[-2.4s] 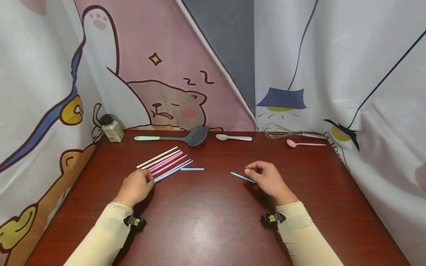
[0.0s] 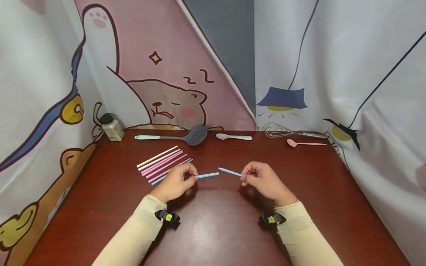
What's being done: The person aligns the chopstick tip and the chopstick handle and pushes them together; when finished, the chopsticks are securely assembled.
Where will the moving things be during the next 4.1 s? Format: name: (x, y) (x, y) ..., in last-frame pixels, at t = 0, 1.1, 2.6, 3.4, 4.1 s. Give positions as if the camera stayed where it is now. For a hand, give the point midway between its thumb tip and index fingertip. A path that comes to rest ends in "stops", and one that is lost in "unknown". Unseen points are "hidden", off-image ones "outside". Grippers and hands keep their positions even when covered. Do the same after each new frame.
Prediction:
blue chopstick handle: (207, 175) (207, 173) (208, 175) (188, 173) (167, 179)
blue chopstick tip: (231, 172) (231, 172) (232, 172) (211, 168) (187, 170)
left hand: (201, 178) (200, 177) (203, 176) (181, 177) (161, 185)
right hand: (247, 178) (247, 174) (247, 173) (251, 169) (252, 168)

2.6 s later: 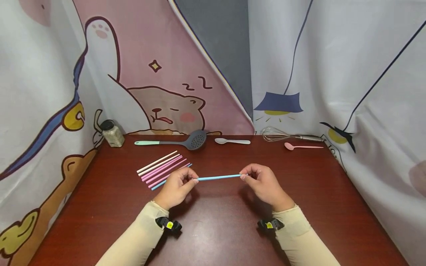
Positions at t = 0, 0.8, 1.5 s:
blue chopstick handle: (208, 179) (188, 178) (167, 183)
blue chopstick tip: (230, 176) (210, 172) (186, 174)
left hand: (202, 180) (181, 182) (161, 190)

